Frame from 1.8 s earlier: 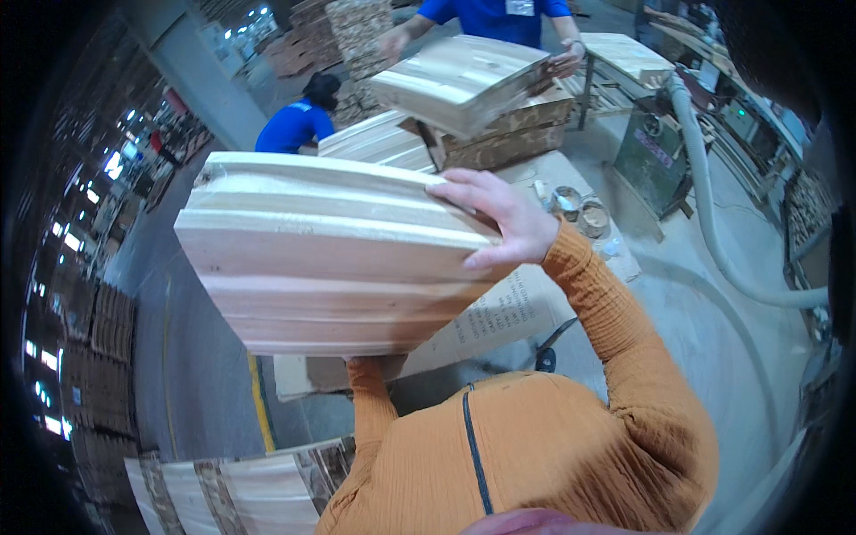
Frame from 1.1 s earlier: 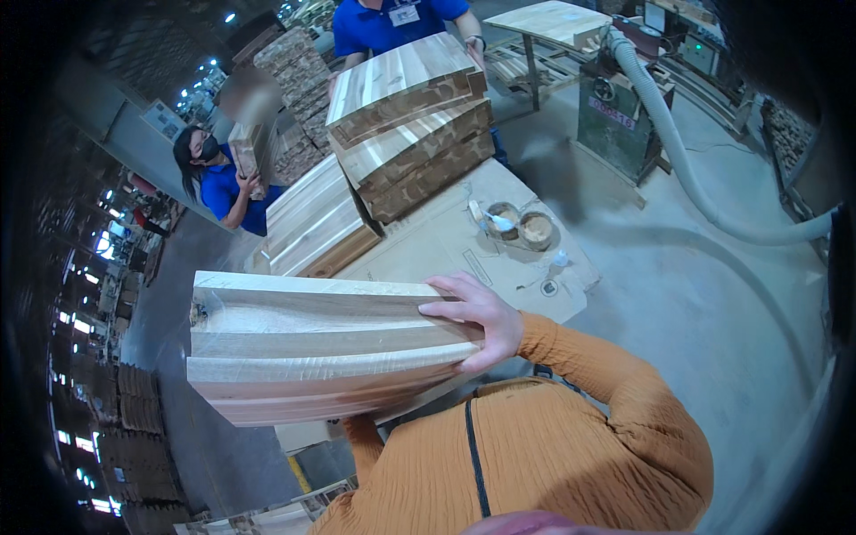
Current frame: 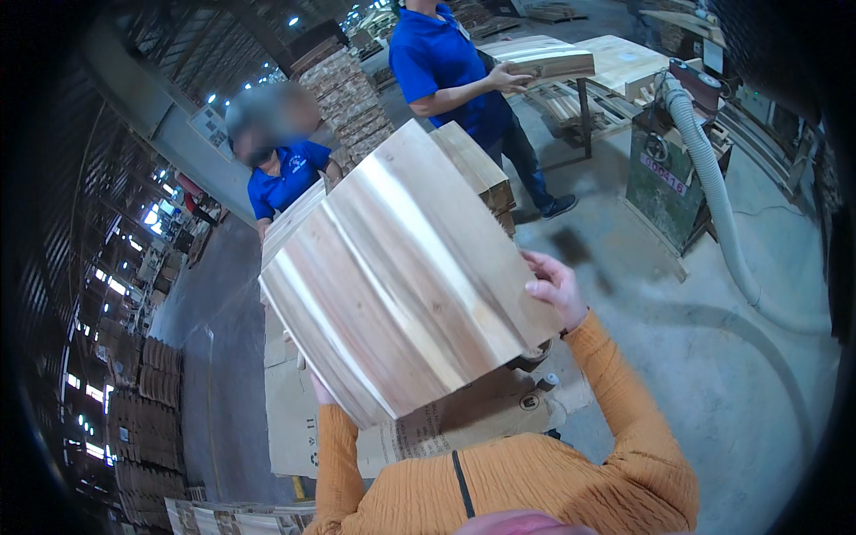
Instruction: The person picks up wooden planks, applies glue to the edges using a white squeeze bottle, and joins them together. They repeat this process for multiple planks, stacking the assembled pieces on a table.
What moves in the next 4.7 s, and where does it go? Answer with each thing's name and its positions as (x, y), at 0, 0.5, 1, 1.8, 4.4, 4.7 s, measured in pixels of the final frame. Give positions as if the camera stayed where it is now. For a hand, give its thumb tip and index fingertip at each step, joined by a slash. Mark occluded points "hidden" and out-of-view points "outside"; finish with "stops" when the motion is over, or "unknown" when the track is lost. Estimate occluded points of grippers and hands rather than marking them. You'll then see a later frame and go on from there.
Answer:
bundle of striped wooden panels: (408, 274) (433, 224) (415, 180) (417, 171) (402, 167) (402, 167)
left hand: (316, 357)/(328, 346) (336, 267)/(350, 268) (338, 203)/(334, 214) (385, 317)/(381, 316) unknown
right hand: (528, 286)/(521, 254) (537, 174)/(526, 173) (486, 141)/(478, 135) (490, 134)/(494, 117) (373, 290)/(386, 285) (371, 265)/(387, 272)

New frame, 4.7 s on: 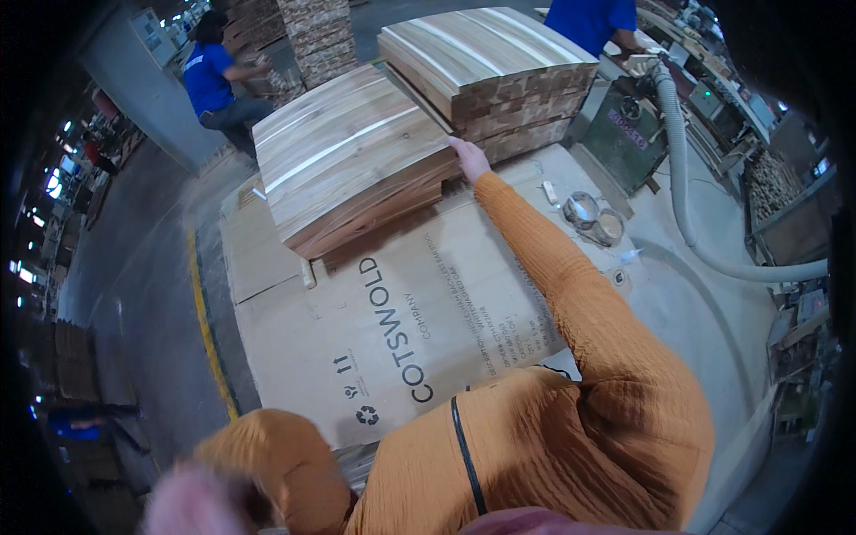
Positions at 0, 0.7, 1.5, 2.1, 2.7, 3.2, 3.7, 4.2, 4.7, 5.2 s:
bundle of striped wooden panels with cracked edge: (350, 154) (354, 158) (450, 325) (563, 386) (495, 310) (478, 294) (496, 296) (447, 304) (445, 284) (440, 286)
right hand: (452, 135)/(453, 150) (444, 150)/(438, 153) (566, 313)/(540, 301) (663, 314)/(633, 292) (609, 173)/(585, 168) (586, 141)/(556, 132) (593, 144)/(559, 143) (625, 219)/(619, 215) (594, 223)/(588, 213) (592, 223)/(587, 218)

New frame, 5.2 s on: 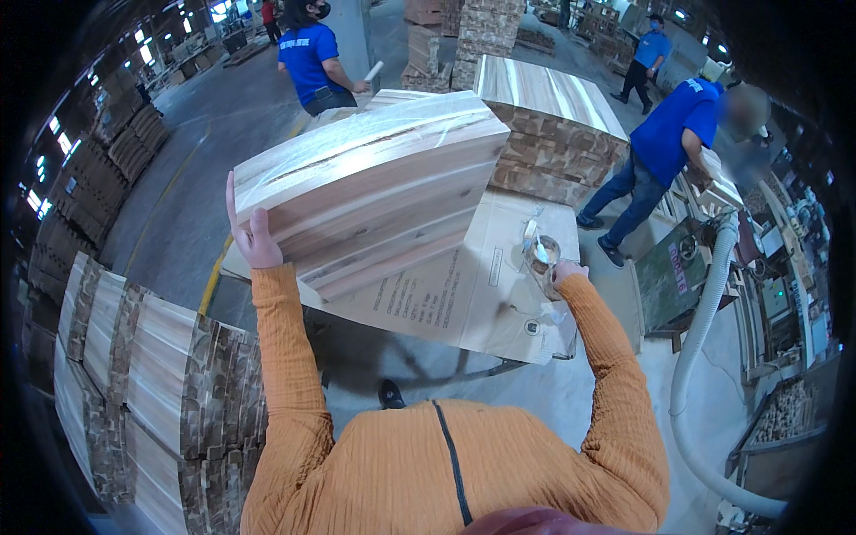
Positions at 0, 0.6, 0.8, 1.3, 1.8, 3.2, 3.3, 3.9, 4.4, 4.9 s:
bundle of striped wooden panels with cracked edge: (374, 194) (374, 198) (368, 202) (366, 199) (367, 198) (367, 204) stops
right hand: (557, 281)/(559, 277) (573, 206)/(572, 205) (526, 130)/(527, 129) (405, 129)/(402, 123) (397, 124)/(393, 121) (429, 153)/(414, 116) unknown

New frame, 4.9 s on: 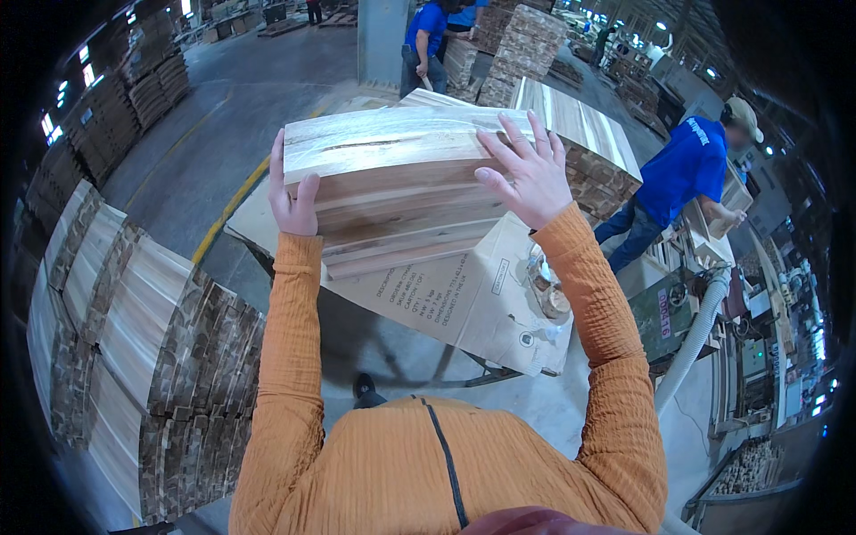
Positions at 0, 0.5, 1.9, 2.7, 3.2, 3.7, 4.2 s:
right hand: (477, 176)/(484, 132) (426, 165)/(441, 121) (523, 168)/(526, 139) (497, 164)/(499, 130) (464, 166)/(467, 126) (484, 163)/(497, 126) (451, 174)/(454, 132)

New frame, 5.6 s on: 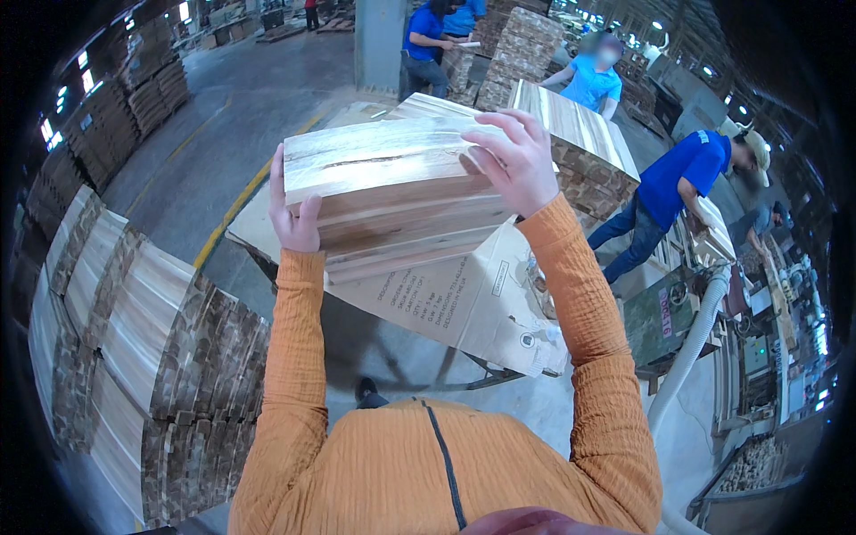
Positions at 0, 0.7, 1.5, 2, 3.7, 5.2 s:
bundle of striped wooden panels with cracked edge: (405, 197) (403, 197) (413, 191) (416, 193) (349, 187) (391, 179)
left hand: (315, 192)/(283, 145) (319, 191)/(284, 144) (307, 193)/(280, 149) (309, 194)/(280, 150) (241, 112)/(231, 127) (247, 161)/(236, 154)
right hand: (476, 153)/(468, 138) (464, 151)/(469, 150) (467, 187)/(456, 155) (508, 155)/(503, 138) (461, 270)/(462, 273) (463, 256)/(466, 252)

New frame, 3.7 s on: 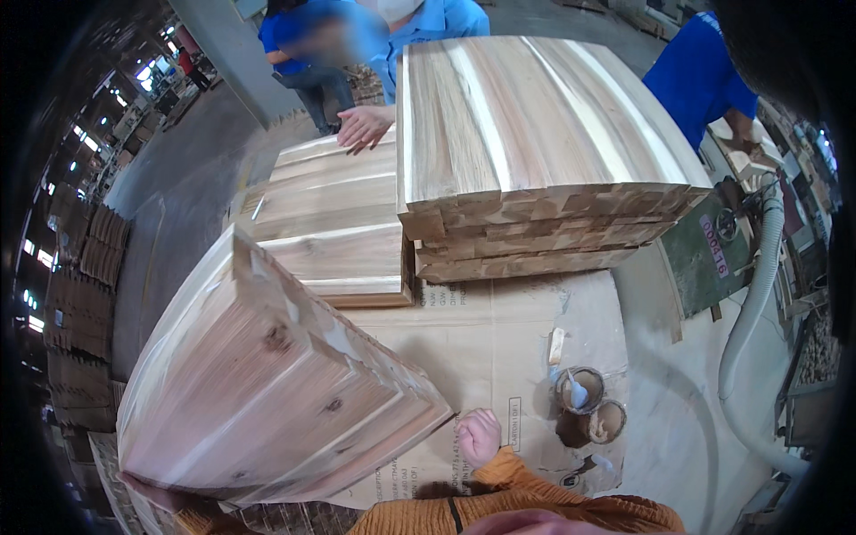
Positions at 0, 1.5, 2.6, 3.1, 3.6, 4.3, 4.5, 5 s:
bundle of striped wooden panels with cracked edge: (267, 388) (289, 418) (299, 419) (285, 489) outside outside outside outside
left hand: (119, 477)/(126, 455) (168, 511)/(154, 482) (198, 517)/(176, 491) outside/(159, 494) outside/(163, 513) outside outside outside
right hand: (458, 426)/(461, 427) (452, 409)/(455, 396) (454, 404)/(458, 389) (514, 372)/(507, 369) outside outside outside outside

